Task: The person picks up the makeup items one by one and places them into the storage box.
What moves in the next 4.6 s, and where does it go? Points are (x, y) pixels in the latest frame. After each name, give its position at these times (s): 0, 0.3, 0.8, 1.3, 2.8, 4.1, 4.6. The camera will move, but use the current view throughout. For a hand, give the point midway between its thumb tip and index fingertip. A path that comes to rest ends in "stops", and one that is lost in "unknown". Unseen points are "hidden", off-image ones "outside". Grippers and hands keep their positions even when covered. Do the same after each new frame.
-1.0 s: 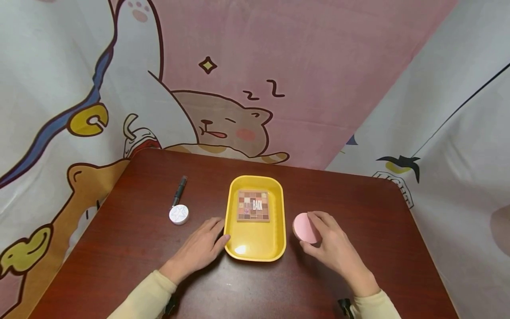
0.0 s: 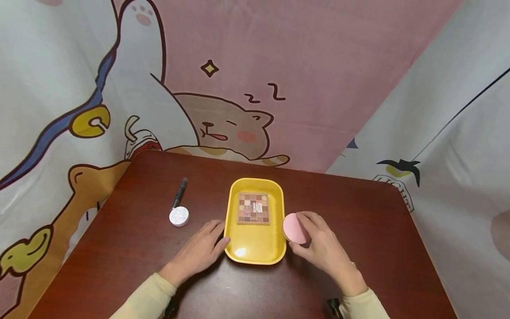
round pink compact: (296, 229) (294, 228) (290, 228) (285, 227) (268, 229) (254, 232) (249, 233)
right hand: (299, 230) (297, 229) (292, 229) (288, 229) (271, 232) (256, 232) (252, 234)

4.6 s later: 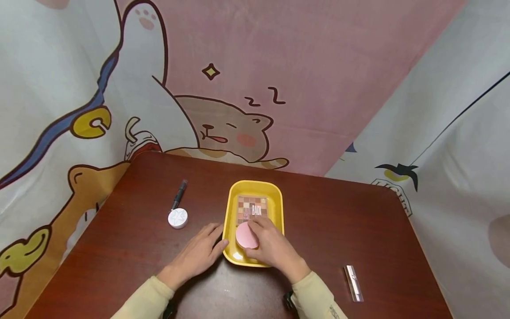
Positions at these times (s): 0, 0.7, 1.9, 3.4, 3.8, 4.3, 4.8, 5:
right hand: (251, 236) (246, 240) (242, 242) (251, 233) (256, 230) (269, 229) (286, 226) (292, 226)

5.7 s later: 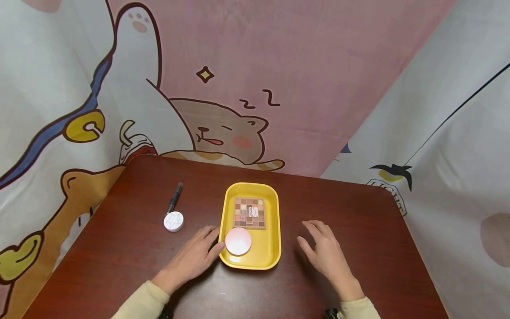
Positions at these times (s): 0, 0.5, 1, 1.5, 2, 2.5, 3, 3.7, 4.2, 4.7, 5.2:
metallic lipstick tube: (349, 284) (349, 284) (349, 284) (349, 284) (349, 284) (349, 284) (347, 282) (345, 282) (342, 279) (340, 276) (337, 274)
right hand: (307, 231) (316, 233) (329, 239) (335, 246) (341, 252) (347, 260) (347, 265) (347, 265) (343, 260) (341, 259) (340, 255)

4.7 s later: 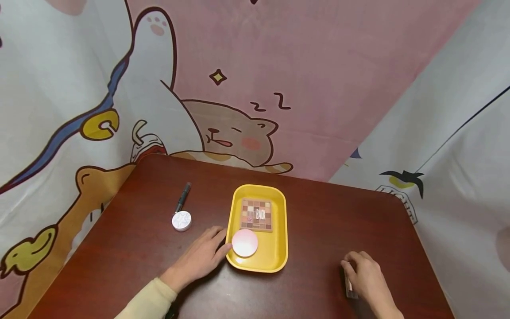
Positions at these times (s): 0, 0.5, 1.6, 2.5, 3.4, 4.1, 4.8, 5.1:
metallic lipstick tube: (350, 282) (347, 280) (338, 267) (327, 255) (313, 246) (303, 242) (295, 238) (292, 237)
right hand: (348, 265) (348, 261) (340, 249) (329, 238) (316, 230) (307, 226) (298, 222) (294, 221)

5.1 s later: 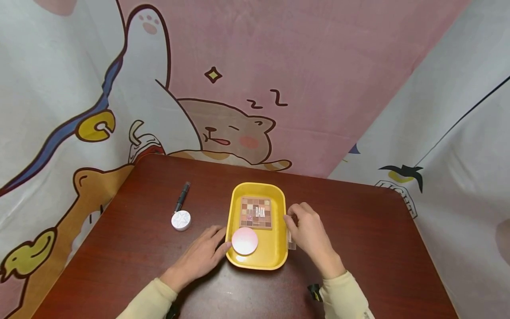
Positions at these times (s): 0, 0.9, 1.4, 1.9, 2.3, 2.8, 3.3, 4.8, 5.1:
metallic lipstick tube: (291, 235) (279, 235) (274, 236) (271, 238) (269, 241) hidden hidden (266, 241) (266, 241)
right hand: (293, 219) (280, 220) (274, 220) (272, 223) (269, 226) (263, 228) (261, 228) (269, 232) (277, 231)

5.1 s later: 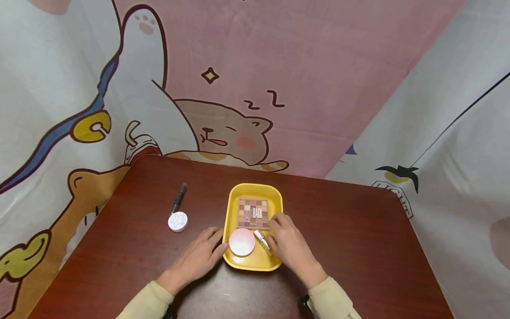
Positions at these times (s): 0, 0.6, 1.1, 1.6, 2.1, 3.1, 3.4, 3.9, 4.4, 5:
left hand: (233, 237) (233, 237) (233, 237) (233, 237) (233, 237) (226, 234) (218, 230) (204, 225) (195, 222) (188, 221)
right hand: (274, 232) (283, 231) (286, 236) (283, 243) (282, 247) (279, 247) (279, 250) (279, 254) stops

